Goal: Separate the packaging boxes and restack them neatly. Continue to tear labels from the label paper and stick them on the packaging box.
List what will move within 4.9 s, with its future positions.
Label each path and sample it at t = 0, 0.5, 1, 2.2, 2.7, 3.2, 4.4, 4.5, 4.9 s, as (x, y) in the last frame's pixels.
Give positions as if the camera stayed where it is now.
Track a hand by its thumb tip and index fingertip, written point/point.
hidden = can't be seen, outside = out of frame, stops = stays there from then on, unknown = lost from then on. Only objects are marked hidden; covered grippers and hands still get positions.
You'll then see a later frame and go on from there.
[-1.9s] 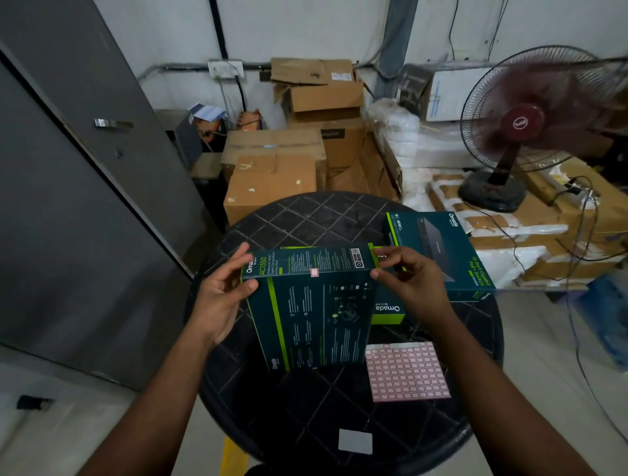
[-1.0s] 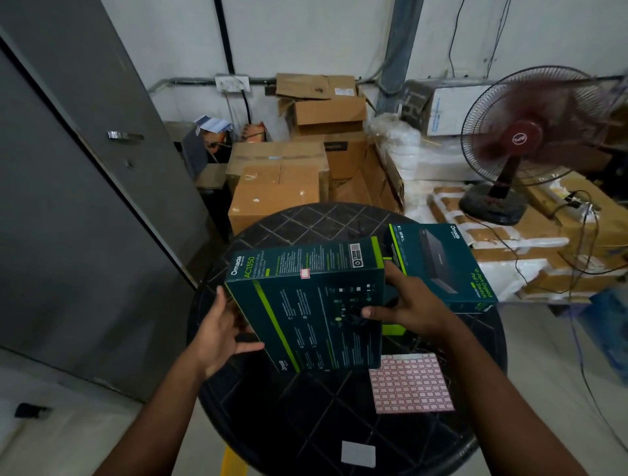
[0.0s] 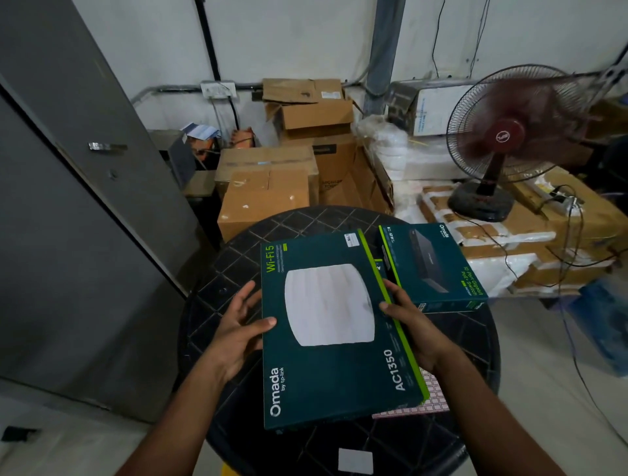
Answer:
green Omada AC1350 box: (336, 326) (325, 315) (318, 319) (441, 254) (444, 250) (441, 255) stops
green Omada AC1350 box: (330, 283) (330, 283) (330, 283) (330, 283) (330, 283) (333, 294) (316, 278) (315, 287) (310, 294)
left hand: (280, 323)/(258, 284) (264, 313)/(261, 277) (260, 314)/(269, 274) (428, 265)/(422, 238) (403, 287)/(399, 268) (293, 334)/(287, 308) (301, 317)/(296, 262) (285, 316)/(288, 264) (262, 289)/(271, 258)
right hand: (377, 309)/(375, 282) (365, 315)/(371, 275) (356, 331)/(353, 293) (461, 258)/(457, 240) (432, 274)/(424, 260) (379, 330)/(389, 310) (308, 301)/(300, 277) (314, 292)/(306, 270) (316, 269)/(316, 267)

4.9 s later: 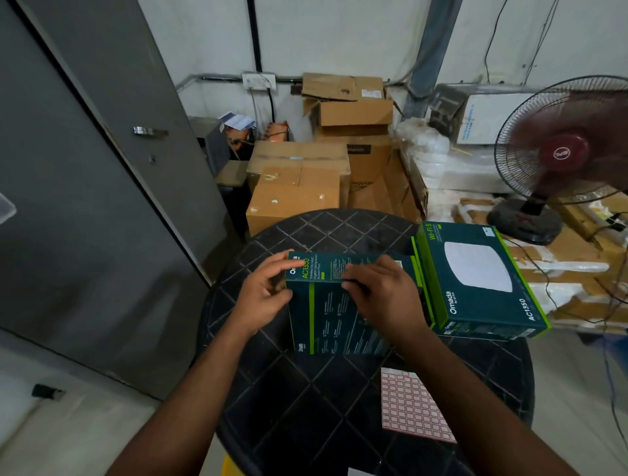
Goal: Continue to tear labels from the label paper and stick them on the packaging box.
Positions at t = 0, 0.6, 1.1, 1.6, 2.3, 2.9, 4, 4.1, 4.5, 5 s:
green Omada AC1350 box: (339, 306) (346, 307) (344, 302) (358, 301) (361, 294) (370, 298) (348, 303) stops
red and white label sheet: (411, 406) (411, 406) (411, 406) (411, 406) (416, 404) (402, 398) (329, 320) (331, 311) (322, 311) (325, 318)
left hand: (289, 295)/(302, 264) (298, 283)/(298, 265) (292, 276)/(300, 260) (311, 276)/(317, 260) (349, 313)/(359, 261) (372, 313)/(371, 274) (337, 283)/(342, 289) (336, 284)/(341, 289) (335, 289)/(342, 287) (337, 283)/(345, 281)
right hand: (348, 282)/(348, 279) (309, 280)/(308, 274) (373, 279)/(374, 273) (420, 288)/(422, 279) (425, 417)/(463, 394) (424, 378)/(424, 375) (360, 291)/(369, 280) (362, 291)/(370, 278) (349, 286)/(353, 278) (352, 280)/(354, 280)

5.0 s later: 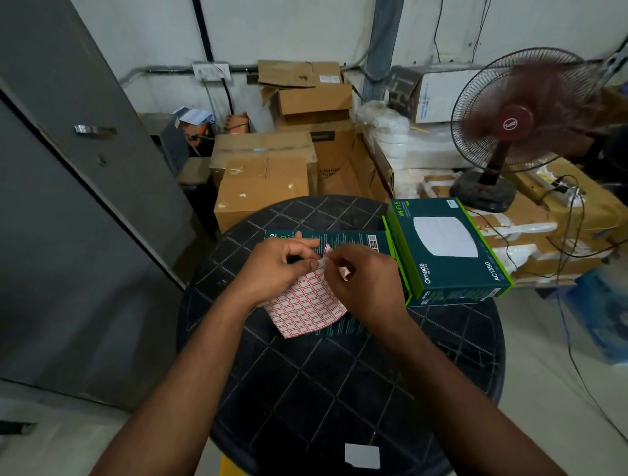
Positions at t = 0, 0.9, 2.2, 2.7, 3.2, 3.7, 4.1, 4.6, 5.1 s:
green Omada AC1350 box: (326, 280) (338, 272) (342, 273) (342, 279) (324, 285) (320, 286) stops
red and white label sheet: (306, 300) (381, 349) (416, 326) (401, 328) stops
small red and white label: (328, 249) hidden hidden (415, 264) (333, 249) (332, 248) hidden hidden hidden
left hand: (315, 265)/(322, 262) (335, 292)/(323, 233) (325, 301)/(321, 240) (317, 287)/(328, 238) (309, 262)/(309, 244) (320, 262)/(320, 245) stops
right hand: (329, 260)/(331, 259) (419, 331)/(417, 336) (404, 350)/(403, 337) (416, 267)/(415, 272) (342, 251)/(342, 248) (342, 249)/(341, 247) (330, 251)/(334, 257) (331, 254)/(337, 254) (334, 256)/(341, 254)

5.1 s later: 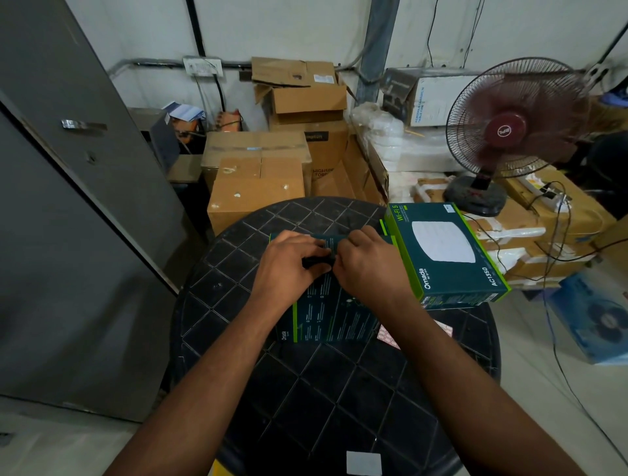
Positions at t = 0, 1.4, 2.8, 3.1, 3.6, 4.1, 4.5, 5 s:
left hand: (327, 266)/(329, 249) (327, 265)/(328, 248) (327, 268)/(325, 253) (327, 268)/(326, 252) (325, 267)/(332, 259) (295, 261)/(294, 246) (280, 265)/(280, 252) (280, 261)/(284, 254)
right hand: (341, 264)/(349, 262) (338, 262)/(348, 265) (337, 259)/(341, 259) (339, 271)/(341, 257) (346, 265)/(347, 260) (372, 259)/(372, 248) (382, 264)/(385, 247) (394, 262)/(395, 258)

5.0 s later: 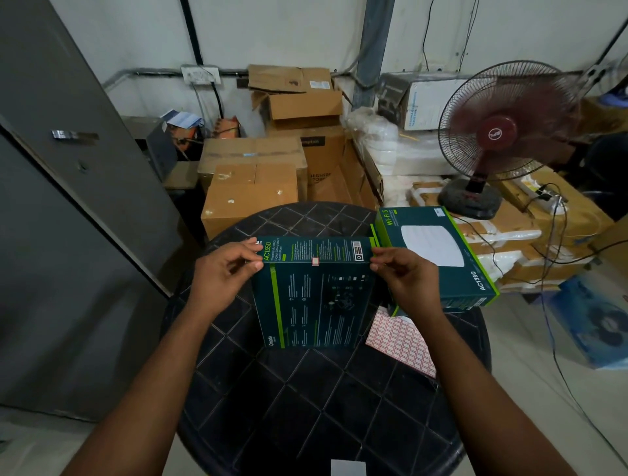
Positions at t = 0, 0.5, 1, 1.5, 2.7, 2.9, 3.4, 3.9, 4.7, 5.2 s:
green Omada AC1350 box: (313, 292) (320, 295) (329, 291) (307, 295) (309, 334) (321, 321) (326, 318) (326, 313) (341, 310) (351, 299)
left hand: (259, 268)/(262, 260) (308, 268)/(308, 259) (351, 290)/(361, 232) (273, 286)/(276, 231) (335, 318)/(339, 255) (303, 301)/(298, 254) (294, 308)/(290, 278) (285, 304)/(285, 290) (290, 287)/(291, 284) (366, 318)/(358, 267)
right hand: (373, 268)/(372, 263) (332, 267)/(332, 261) (367, 287)/(379, 254) (345, 314)/(346, 266) (349, 329)/(352, 272) (357, 322)/(357, 271) (335, 299)/(315, 272) (335, 290)/(340, 280) (391, 286)/(392, 276) (405, 289)/(406, 268)

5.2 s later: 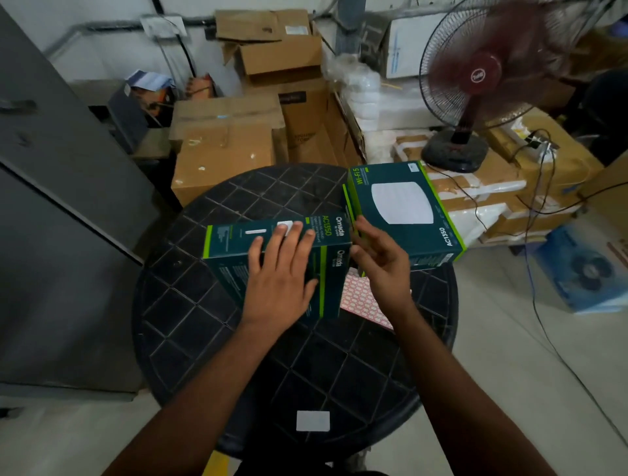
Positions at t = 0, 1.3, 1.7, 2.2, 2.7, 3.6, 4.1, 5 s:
green Omada AC1350 box: (283, 265) (287, 249) (269, 260) (252, 263) stops
red and white label sheet: (368, 298) (370, 308) (351, 307) (300, 282) (290, 299) (260, 284) (253, 294) (252, 299)
left hand: (315, 282)/(303, 231) (306, 270)/(301, 215) (295, 244)/(300, 226) (268, 233)/(273, 245) (276, 245)/(283, 241) (274, 245)/(278, 236) (275, 247)/(283, 230) (278, 250)/(285, 233)
right hand: (353, 250)/(354, 228) (382, 309)/(383, 305) (360, 285)/(355, 279) (319, 246)/(316, 224) (301, 255)/(304, 228) (284, 236)/(279, 226) (280, 228)/(285, 225) (282, 230)/(289, 232)

